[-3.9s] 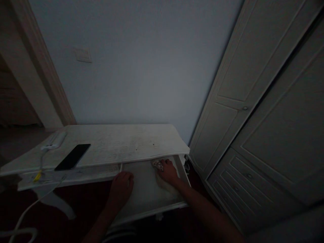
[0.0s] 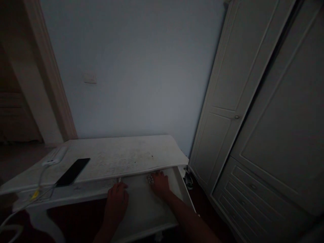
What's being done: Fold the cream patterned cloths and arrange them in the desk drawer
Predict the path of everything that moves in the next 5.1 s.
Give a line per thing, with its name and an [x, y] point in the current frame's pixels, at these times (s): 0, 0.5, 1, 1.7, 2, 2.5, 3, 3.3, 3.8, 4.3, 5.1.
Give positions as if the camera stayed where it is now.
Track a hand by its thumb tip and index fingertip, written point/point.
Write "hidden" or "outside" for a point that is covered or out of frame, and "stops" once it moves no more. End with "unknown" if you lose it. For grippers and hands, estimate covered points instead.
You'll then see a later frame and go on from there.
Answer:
cream patterned cloth: [153, 182] [148, 190] [149, 191] [149, 192] [148, 191] [148, 192] [146, 195] [147, 196] [147, 196] [149, 197] [152, 208]
right hand: [151, 183]/[151, 177] [126, 207]/[128, 195] [126, 205]/[127, 195] [125, 207]/[127, 196] [125, 215]/[126, 196] [126, 206]/[125, 195] [123, 214]/[121, 201] [122, 215]/[123, 200] [122, 212]/[121, 197] [123, 213]/[117, 201] [148, 215]/[145, 205]

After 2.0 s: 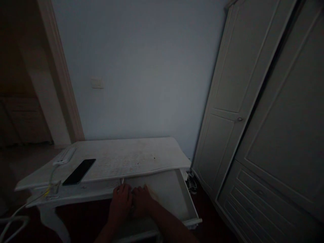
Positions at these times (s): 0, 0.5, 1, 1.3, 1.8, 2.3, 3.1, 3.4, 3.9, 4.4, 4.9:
cream patterned cloth: [150, 194] [150, 195] [148, 197] [149, 198] [149, 198] [151, 199] [153, 211] [164, 192] [160, 190] [149, 187] [152, 196]
right hand: [127, 217]/[128, 197] [128, 208]/[127, 197] [126, 215]/[124, 202] [125, 216]/[125, 201] [124, 214]/[124, 199] [126, 214]/[120, 203] [150, 218]/[146, 208] [160, 190]/[160, 182] [158, 192]/[157, 184] [136, 191]/[138, 184] [134, 221]/[131, 209]

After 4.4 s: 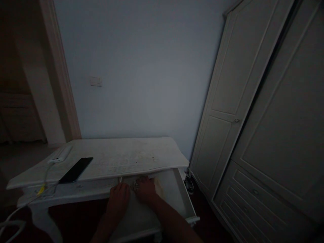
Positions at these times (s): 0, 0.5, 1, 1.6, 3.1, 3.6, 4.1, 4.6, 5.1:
cream patterned cloth: [147, 186] [150, 195] [149, 196] [148, 195] [147, 214] [146, 199] [143, 188] [163, 193] [154, 201]
right hand: [134, 190]/[137, 183] [131, 221]/[129, 208] [126, 215]/[127, 203] [126, 197]/[126, 191] [146, 222]/[143, 212] [122, 209]/[121, 198] [140, 183]/[137, 179] [159, 194]/[155, 180] [128, 219]/[126, 208]

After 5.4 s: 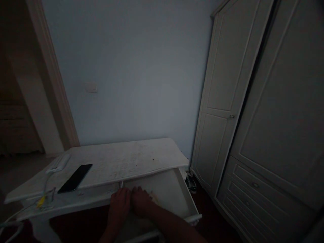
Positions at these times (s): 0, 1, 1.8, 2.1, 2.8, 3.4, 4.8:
cream patterned cloth: [152, 198] [168, 199] [146, 211] [141, 196] [169, 189] [145, 212] [143, 214]
right hand: [129, 206]/[128, 197] [163, 204]/[158, 180] [132, 215]/[130, 204] [136, 195]/[135, 186] [166, 182]/[163, 175] [144, 222]/[138, 211] [128, 213]/[124, 201]

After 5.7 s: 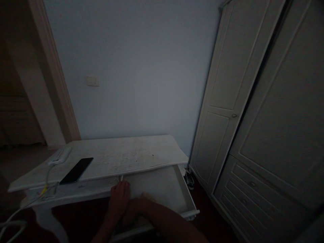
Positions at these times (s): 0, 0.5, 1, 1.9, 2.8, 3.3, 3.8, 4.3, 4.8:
cream patterned cloth: [151, 201] [161, 207] [147, 201] [134, 215] [145, 213] [160, 182] [153, 199] [157, 183] [151, 193]

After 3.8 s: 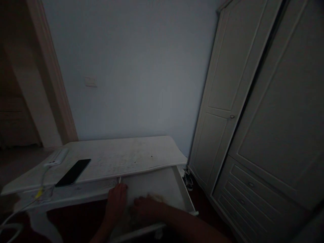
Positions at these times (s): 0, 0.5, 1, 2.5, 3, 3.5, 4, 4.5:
cream patterned cloth: [151, 201] [155, 185] [149, 196] [146, 201] [152, 198] [162, 188] [150, 194] [147, 200]
right hand: [135, 221]/[132, 212] [152, 186]/[151, 179] [122, 209]/[121, 192] [122, 232]/[117, 226] [134, 227]/[132, 220] [155, 182]/[155, 180] [126, 201]/[126, 192] [123, 228]/[121, 220]

